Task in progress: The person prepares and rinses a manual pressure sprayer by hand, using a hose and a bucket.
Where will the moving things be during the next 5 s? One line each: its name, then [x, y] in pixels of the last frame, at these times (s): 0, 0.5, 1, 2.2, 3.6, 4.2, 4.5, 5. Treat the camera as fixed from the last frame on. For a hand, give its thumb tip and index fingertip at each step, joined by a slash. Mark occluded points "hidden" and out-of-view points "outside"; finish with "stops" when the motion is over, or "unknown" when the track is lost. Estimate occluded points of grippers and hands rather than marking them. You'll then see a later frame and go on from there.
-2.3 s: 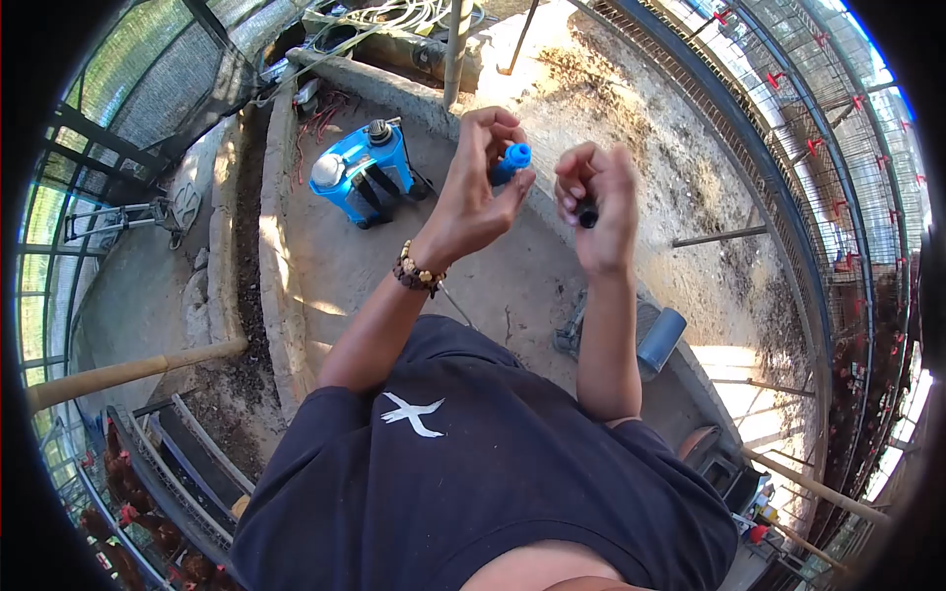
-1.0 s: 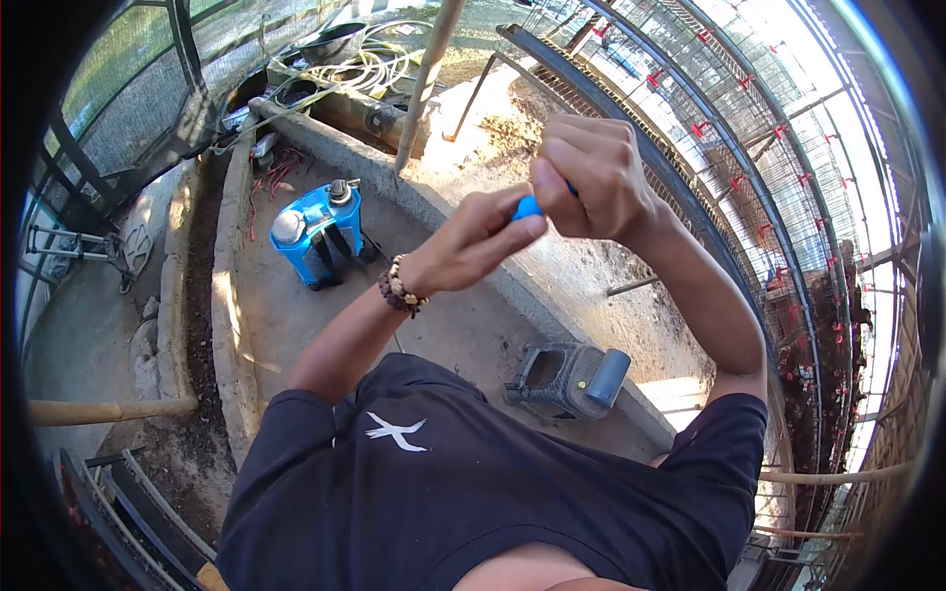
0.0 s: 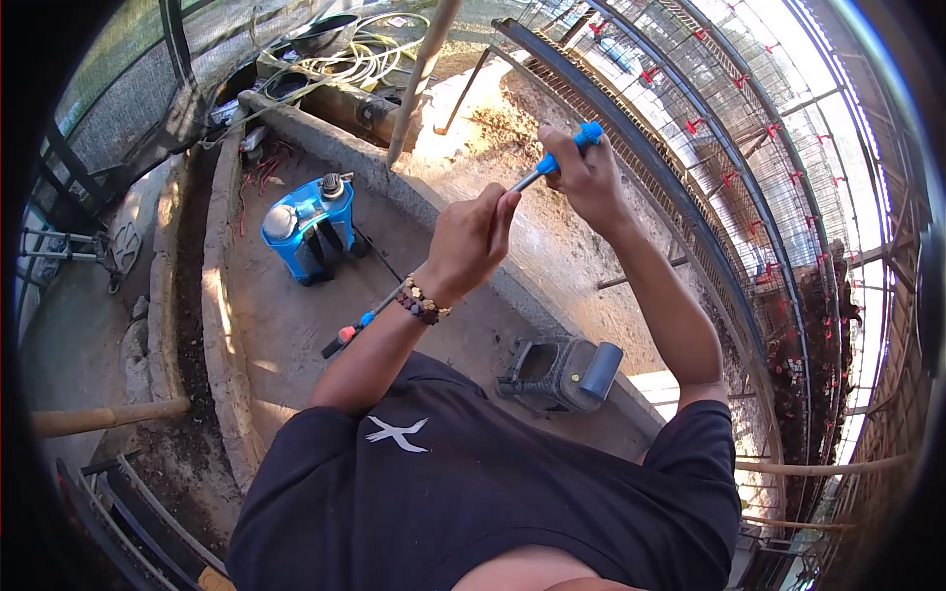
metal spray wand with blue tip and black trigger handle: [510, 192] [524, 197] [536, 201] [244, 243] [141, 54] [206, 26] [218, 39] [217, 72]
small black nozzle piece: hidden [605, 183] hidden [408, 206] [238, 121] hidden hidden hidden
left hand: [515, 197]/[501, 214] [519, 205]/[501, 233] [539, 208]/[518, 233] [214, 214]/[244, 237] [133, 51]/[142, 58] [204, 23]/[206, 31] [214, 36]/[216, 44] [205, 60]/[208, 66]
right hand: [543, 131]/[557, 176] [562, 170]/[567, 174] [599, 123]/[619, 162] [424, 186]/[397, 180] [243, 108]/[242, 114] [264, 60]/[256, 66] [268, 70]/[272, 74] [284, 98]/[288, 97]

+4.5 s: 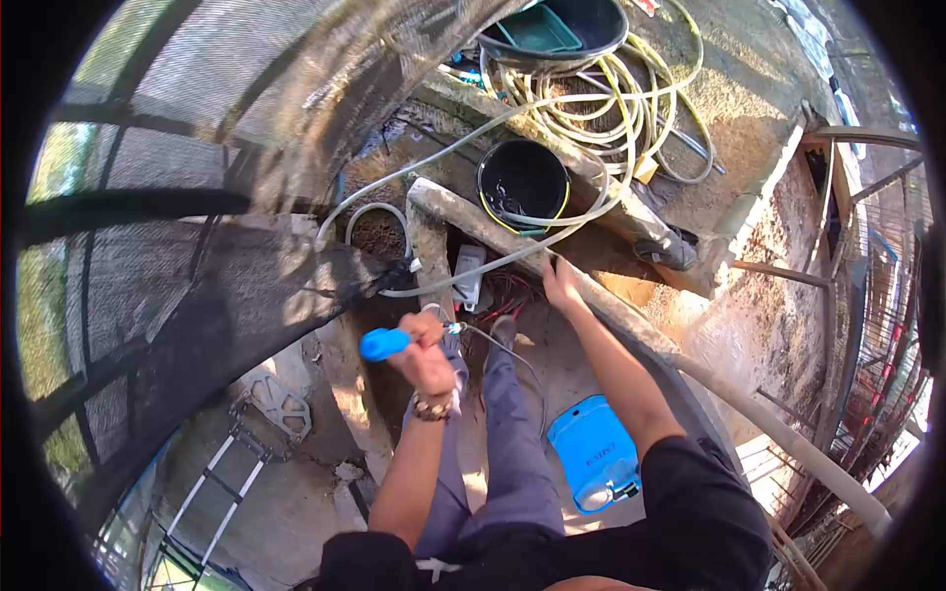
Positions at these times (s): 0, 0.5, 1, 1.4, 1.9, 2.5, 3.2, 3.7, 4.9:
metal spray wand with blue tip and black trigger handle: [420, 337] [410, 306] [416, 293] [427, 286] [433, 280] [430, 280] [457, 206] [531, 182] [533, 245]
small black nozzle piece: hidden hidden hidden [497, 172] [507, 153] [517, 180] hidden hidden [566, 290]
left hand: [403, 352]/[422, 348] [364, 323]/[385, 326] [375, 310]/[397, 312] [387, 304]/[408, 308] [394, 298]/[414, 302] [394, 296]/[413, 303] [456, 199]/[466, 215] [536, 124]/[541, 133] [500, 169]/[510, 176]
right hand: [544, 260]/[550, 262] [513, 195]/[516, 187] [510, 195]/[514, 189] [491, 175]/[490, 166] [499, 157]/[498, 144] [520, 195]/[518, 189] [519, 200]/[512, 203] [528, 246]/[531, 255] [557, 287]/[557, 291]

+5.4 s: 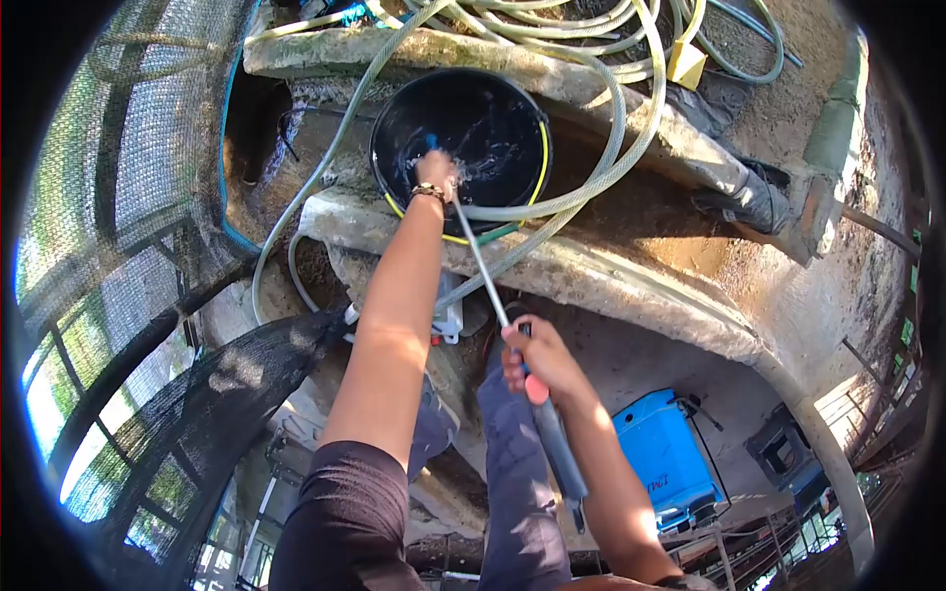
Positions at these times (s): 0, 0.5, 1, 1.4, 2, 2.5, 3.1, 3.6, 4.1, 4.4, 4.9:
metal spray wand with blue tip and black trigger handle: [479, 259] [487, 233] [479, 242] [487, 230] [491, 243] [475, 251] [467, 256] [317, 267] [316, 297] [309, 280] [334, 251]
small black nozzle piece: [525, 329] [515, 263] [506, 277] [518, 261] [514, 267] [493, 275] [525, 351] [535, 415] [480, 351] [453, 320] [419, 279]
long translucent water hose: [579, 197] [579, 197] [579, 197] [579, 197] [579, 197] [579, 197] [579, 197] [579, 197] [579, 197] [555, 239] [579, 215]
left hand: [448, 149]/[450, 154] [484, 205]/[490, 204] [459, 162]/[459, 163] [487, 207]/[486, 213] [487, 193]/[491, 202] [471, 183]/[464, 194] [469, 259]/[484, 278] [306, 240]/[345, 270] [406, 340]/[441, 329] [394, 295]/[416, 293] [440, 273]/[429, 265]
right hand: [500, 323]/[507, 327] [490, 269]/[500, 276] [484, 282]/[493, 285] [492, 268]/[501, 274] [493, 272]/[498, 277] [472, 275]/[478, 282] [499, 347]/[511, 353] [486, 419]/[517, 410] [490, 371]/[480, 387] [488, 271]/[508, 256] [528, 251]/[552, 236]

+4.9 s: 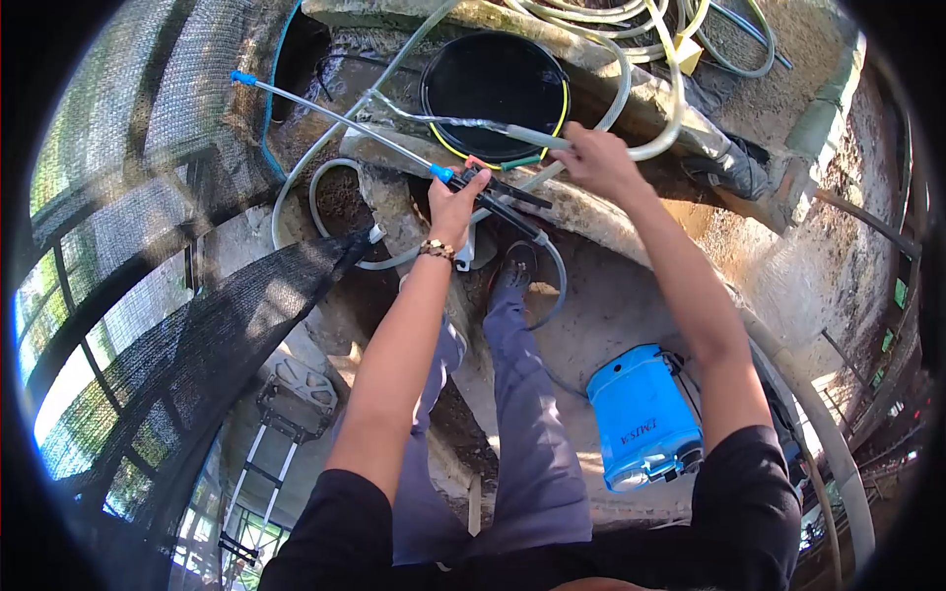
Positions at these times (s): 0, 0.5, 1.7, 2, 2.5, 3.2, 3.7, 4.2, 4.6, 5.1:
metal spray wand with blue tip and black trigger handle: [396, 148] [416, 114] [434, 108] [434, 109] [426, 115] [418, 113] [416, 134] [402, 158] [405, 162] [406, 171]
small black nozzle piece: [466, 177] hidden hidden hidden hidden hidden hidden [462, 184] [473, 194] [474, 206]
long translucent water hose: [591, 149] [608, 171] [628, 190] [624, 195] [640, 201] [602, 196] [608, 205] [594, 189] [573, 191] [573, 191]
left hand: [485, 172]/[474, 169] [474, 110]/[493, 114] [553, 144]/[548, 138] [555, 147]/[556, 148] [548, 153]/[546, 126] [483, 120]/[490, 119] [502, 149]/[494, 145] [488, 176]/[462, 175] [498, 188]/[473, 187] [505, 200]/[480, 194]
right hand: [558, 158]/[576, 150] [575, 171]/[595, 163] [606, 188]/[625, 179] [599, 192]/[620, 183] [614, 200]/[635, 192] [566, 191]/[591, 187] [578, 204]/[601, 201] [569, 183]/[585, 182] [497, 123]/[506, 122] [538, 162]/[541, 161]

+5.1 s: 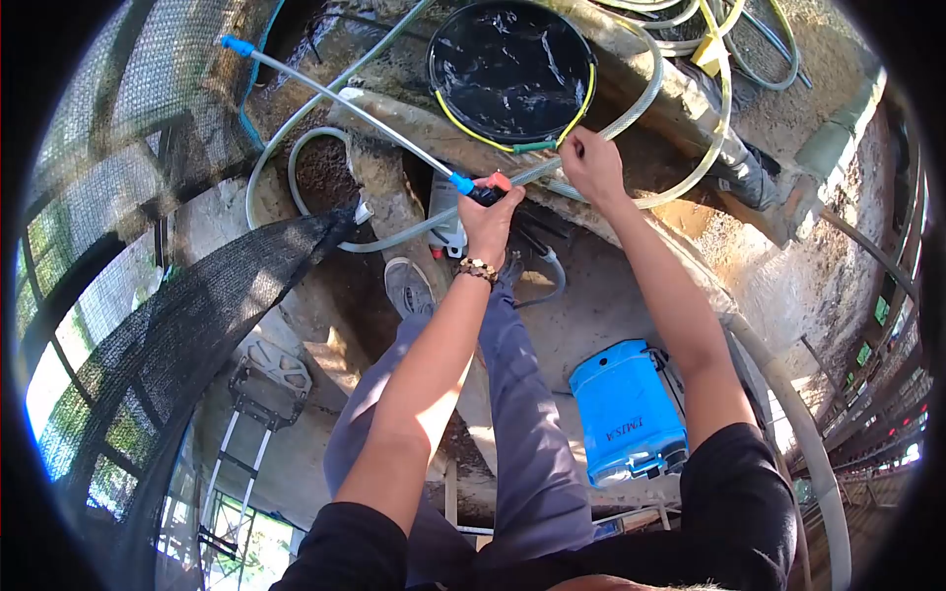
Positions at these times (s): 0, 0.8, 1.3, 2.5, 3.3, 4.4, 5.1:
metal spray wand with blue tip and black trigger handle: [409, 146] [398, 156] [418, 140] [547, 177] [633, 185] [675, 190] [687, 227]
long translucent water hose: [599, 192] [575, 115] [520, 161] [587, 197] stops
left hand: [523, 189]/[493, 179] [515, 251]/[482, 234] [526, 256]/[484, 233] [533, 316]/[524, 293] [572, 317]/[547, 296] [546, 423]/[586, 381] [536, 442]/[568, 448]
right hand: [563, 150]/[565, 149] [548, 108]/[552, 94] [479, 140]/[501, 150] [510, 239]/[516, 241] [678, 125]/[629, 147] [720, 125]/[693, 227] [724, 192]/[668, 300]

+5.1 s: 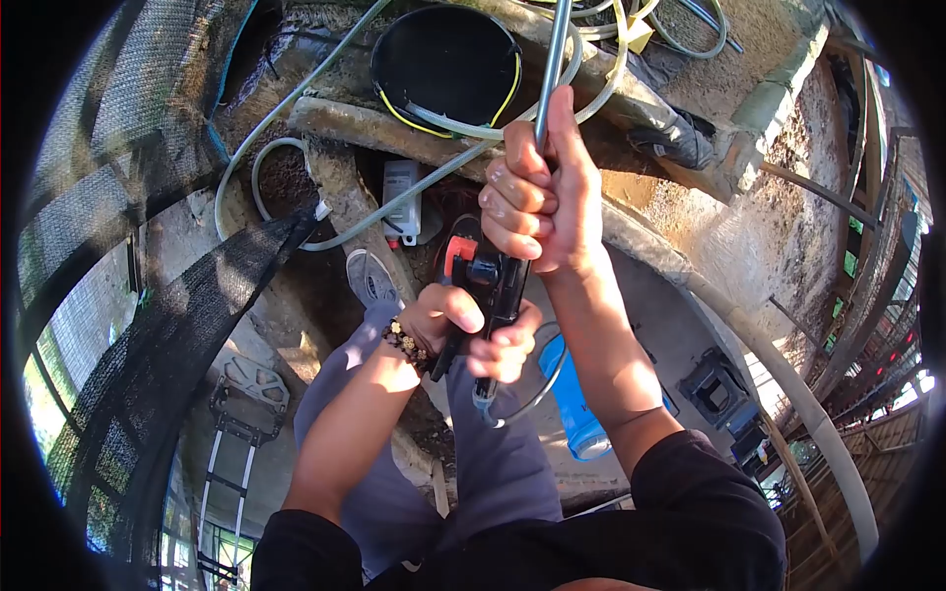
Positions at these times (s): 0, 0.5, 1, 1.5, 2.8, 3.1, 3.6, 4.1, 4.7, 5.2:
metal spray wand with blue tip and black trigger handle: [545, 118] [533, 89] [546, 99] [396, 86] [347, 31] [344, 40] [389, 59] [383, 61] [577, 70] hidden
small black nozzle piece: hidden hidden hidden hidden hidden hidden hidden [506, 215] [648, 229] hidden
long translucent water hose: [488, 133] [488, 133] [488, 133] [503, 134] [538, 168] [535, 127] [526, 89] [553, 139] stops
left hand: [466, 323]/[502, 337] [526, 261]/[516, 263] [530, 282]/[528, 251] [415, 158]/[421, 165] [346, 66]/[372, 80] [337, 86]/[373, 104] [364, 137]/[395, 162] [362, 159]/[421, 182] [593, 248]/[597, 282] unknown
right hand: [575, 92]/[548, 176] [540, 84]/[513, 138] [528, 111]/[526, 167] [481, 140]/[490, 138] [530, 178]/[526, 157] [523, 132]/[528, 117] [507, 84]/[519, 89] [515, 189]/[499, 183] [653, 195]/[636, 189] unknown

